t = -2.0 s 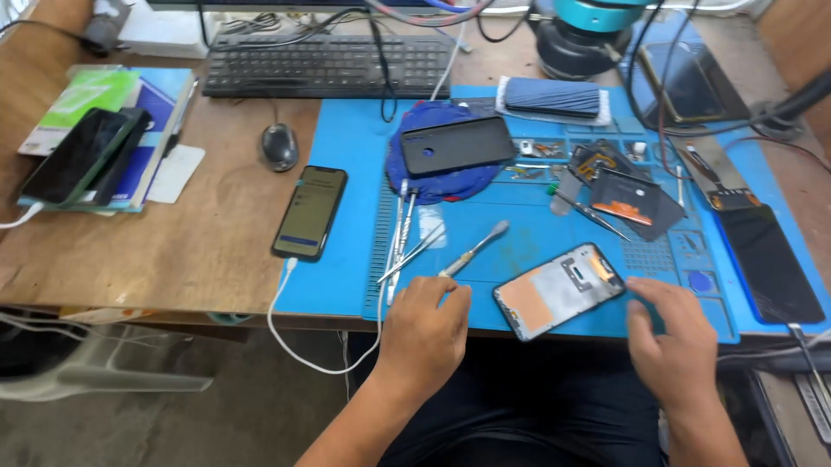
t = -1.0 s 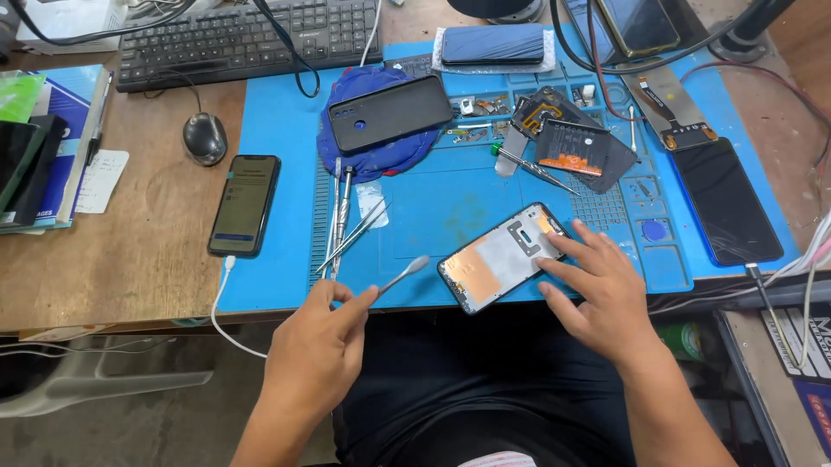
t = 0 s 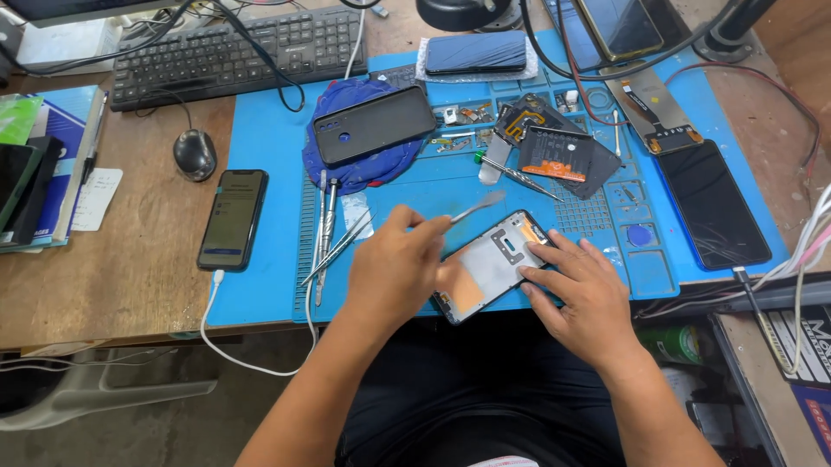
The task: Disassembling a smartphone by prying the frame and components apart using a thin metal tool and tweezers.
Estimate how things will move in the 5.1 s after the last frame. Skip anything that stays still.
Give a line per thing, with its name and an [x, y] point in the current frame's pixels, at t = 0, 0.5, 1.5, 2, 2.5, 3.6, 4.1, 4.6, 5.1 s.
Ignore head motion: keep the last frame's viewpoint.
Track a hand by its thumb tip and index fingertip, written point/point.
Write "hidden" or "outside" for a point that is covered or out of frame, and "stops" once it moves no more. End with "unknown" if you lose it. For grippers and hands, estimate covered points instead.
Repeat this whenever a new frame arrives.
white and grey toothbrush: [447, 222] [391, 255] stops
metal tweezers: [335, 250] [348, 236] [406, 279] [399, 283] [399, 284] [398, 285] [402, 279] [399, 283] [407, 281]
left hand: [427, 243]/[447, 226] [361, 258]/[369, 244] [389, 305]/[421, 277] [388, 300]/[415, 276] [388, 308]/[409, 278] [393, 301]/[411, 273] [390, 303]/[413, 278] [391, 302]/[413, 279] [399, 297]/[418, 280]
right hand: [523, 285]/[520, 276] [524, 287]/[521, 273] [476, 312]/[475, 287] stops

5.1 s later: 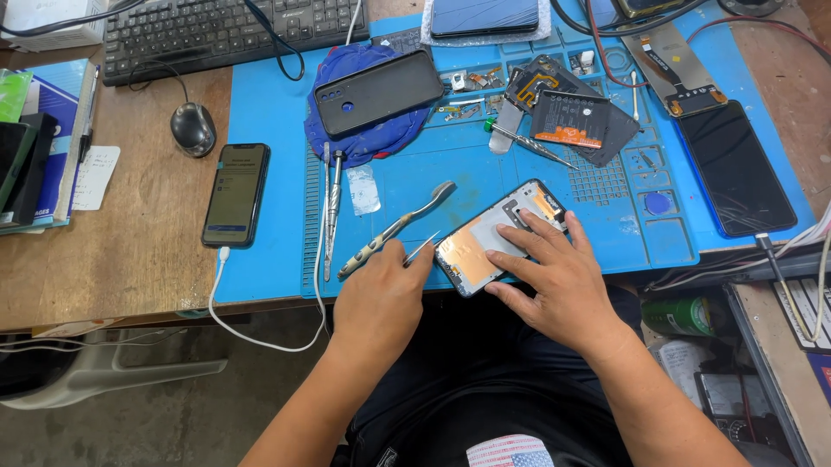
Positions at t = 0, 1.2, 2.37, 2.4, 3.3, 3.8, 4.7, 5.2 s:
metal tweezers: [414, 253] [411, 258] hidden hidden [425, 245] [424, 247] [425, 246] [432, 242]
left hand: [407, 269]/[426, 252] [398, 268]/[416, 256] [443, 309]/[469, 285] [430, 297]/[460, 272] [418, 259]/[438, 238] [420, 257]/[437, 240] [424, 258]/[437, 238] [437, 253]/[444, 235]
right hand: [488, 283]/[490, 259] [486, 285]/[489, 258] [527, 278]/[525, 287] [528, 280]/[528, 288] [484, 287]/[485, 265] stops

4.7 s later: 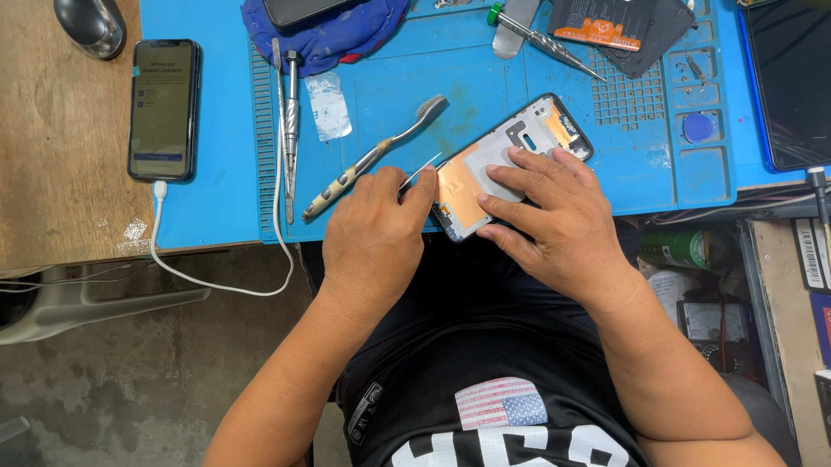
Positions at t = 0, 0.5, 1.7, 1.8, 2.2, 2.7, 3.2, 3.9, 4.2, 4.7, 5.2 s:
metal tweezers: [409, 179] [418, 173] [426, 162] [432, 158] [429, 162] [434, 158] [394, 163] [403, 175] [410, 172] hidden hidden
left hand: [408, 194]/[424, 169] [424, 188]/[433, 165] [428, 187]/[441, 155] [431, 183]/[446, 151] [430, 174]/[452, 157] [437, 172]/[459, 155] [395, 182]/[416, 157] [401, 193]/[418, 178] [413, 193]/[427, 176] [438, 174]/[446, 161] [444, 168]/[453, 158]
right hand: [479, 230]/[482, 203] [479, 229]/[483, 203] [480, 228]/[483, 202] [480, 229]/[483, 203] [482, 225]/[479, 201] [482, 226]/[482, 203] [485, 201]/[488, 173] [464, 172]/[478, 174] [449, 219]/[466, 179] [457, 241]/[466, 181] [457, 242]/[470, 183]

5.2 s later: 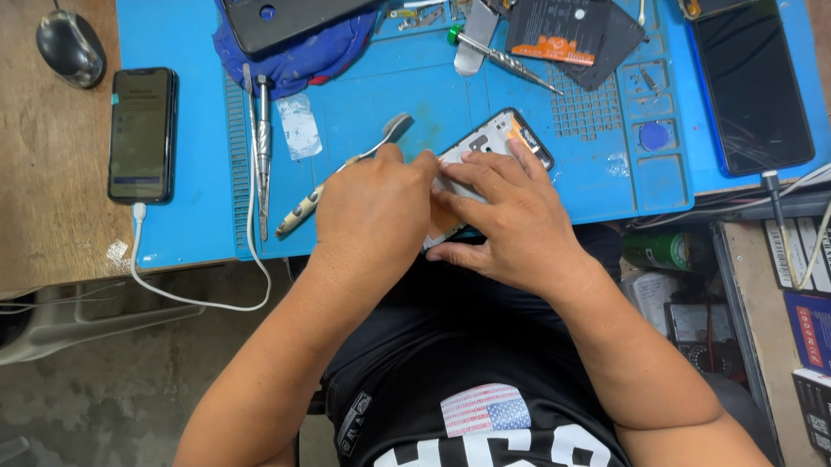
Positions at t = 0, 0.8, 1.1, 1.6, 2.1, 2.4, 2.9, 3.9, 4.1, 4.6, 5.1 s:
opened smartphone frame with copper foil: [475, 180] [458, 180] [452, 187] [452, 187] [458, 184] stops
metal tweezers: hidden [345, 286] [405, 278] [368, 327] [431, 212] [441, 209] [438, 205] [437, 206] [437, 207] [433, 203] [421, 208]
left hand: [409, 182]/[419, 172] [345, 271]/[363, 241] [400, 276]/[427, 253] [427, 305]/[435, 282] [455, 179]/[451, 171] [461, 174]/[463, 164] [460, 170]/[463, 160] [459, 171]/[462, 163] [459, 172]/[462, 163] [452, 166]/[457, 161] [445, 167]/[447, 163]
right hand: [426, 253]/[436, 195] [468, 225]/[461, 151] [458, 250]/[444, 204] [464, 269]/[442, 266] [469, 220]/[469, 197] [470, 217]/[476, 200] [468, 217]/[474, 195] [467, 219]/[474, 196] [467, 219]/[474, 196] [466, 221]/[474, 196] [465, 221]/[468, 193]

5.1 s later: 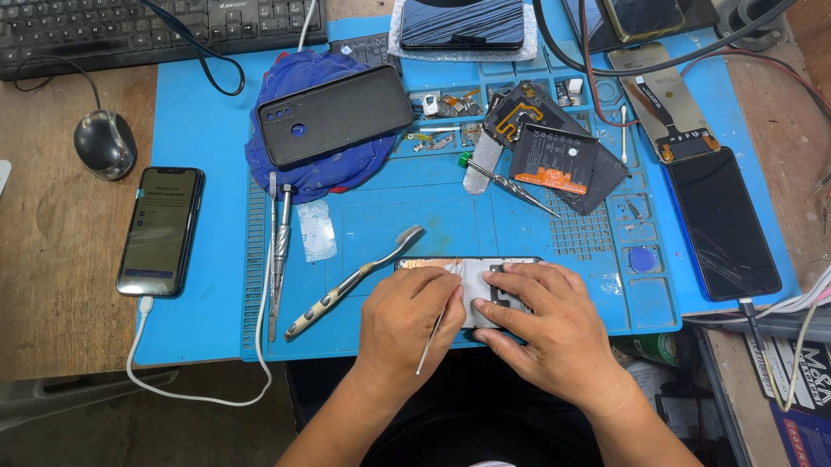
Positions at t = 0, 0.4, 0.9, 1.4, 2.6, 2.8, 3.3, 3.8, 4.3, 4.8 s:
opened smartphone frame with copper foil: [470, 293] [471, 292] [473, 292] [472, 293] [479, 288] [477, 292] [464, 317] [469, 311] [465, 313] [460, 313]
metal tweezers: [436, 323] [422, 323] [406, 326] [369, 357] [393, 324] [416, 342] [433, 313] [449, 287] hidden hidden
left hand: [460, 286]/[462, 281] [444, 285]/[446, 281] [428, 284]/[427, 286] [400, 312]/[405, 310] [385, 331]/[391, 327] [405, 340]/[410, 350] [385, 368]/[393, 361] [435, 298]/[461, 288] [448, 292]/[463, 288] [476, 287]/[491, 280]
right hand: [475, 332]/[478, 306] [474, 330]/[477, 306] [474, 329]/[478, 307] [477, 335]/[480, 309] [543, 324]/[548, 291] [522, 339]/[533, 298] [505, 357]/[510, 326] [502, 350]/[508, 323] stops

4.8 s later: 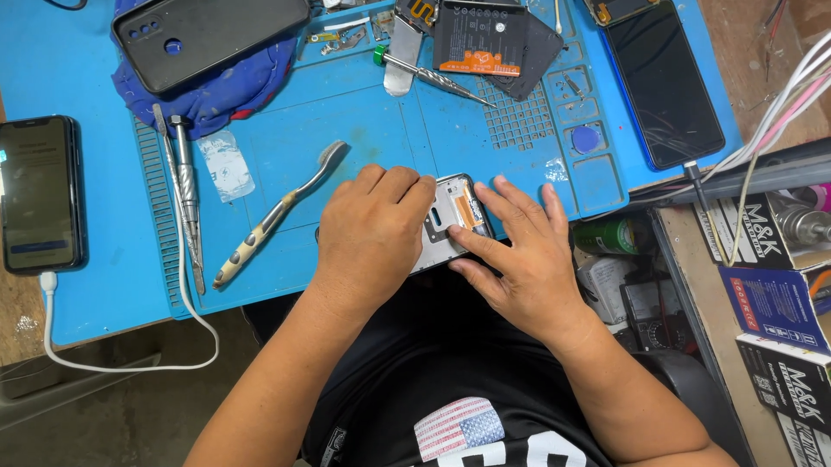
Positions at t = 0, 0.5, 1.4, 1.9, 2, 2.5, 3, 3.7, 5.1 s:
opened smartphone frame with copper foil: [406, 232] [404, 232] [405, 232] [406, 233] [406, 232] [406, 233] [406, 229] [409, 231] [433, 215]
metal tweezers: hidden hidden [409, 194] [413, 196] hidden hidden hidden hidden [337, 314]
left hand: [414, 198]/[428, 187] [417, 197]/[429, 187] [416, 196]/[424, 192] [421, 195]/[425, 195] [421, 195]/[426, 195] [414, 203]/[424, 199] [421, 199]/[429, 195] [388, 219]/[400, 211] [354, 300]/[336, 270]
right hand: [452, 261]/[452, 233] [452, 260]/[451, 233] [453, 261]/[452, 234] [453, 262]/[451, 234] [453, 261]/[451, 234] [452, 261]/[451, 234] [452, 260]/[453, 234] [452, 264]/[472, 216] [472, 228]/[502, 160]

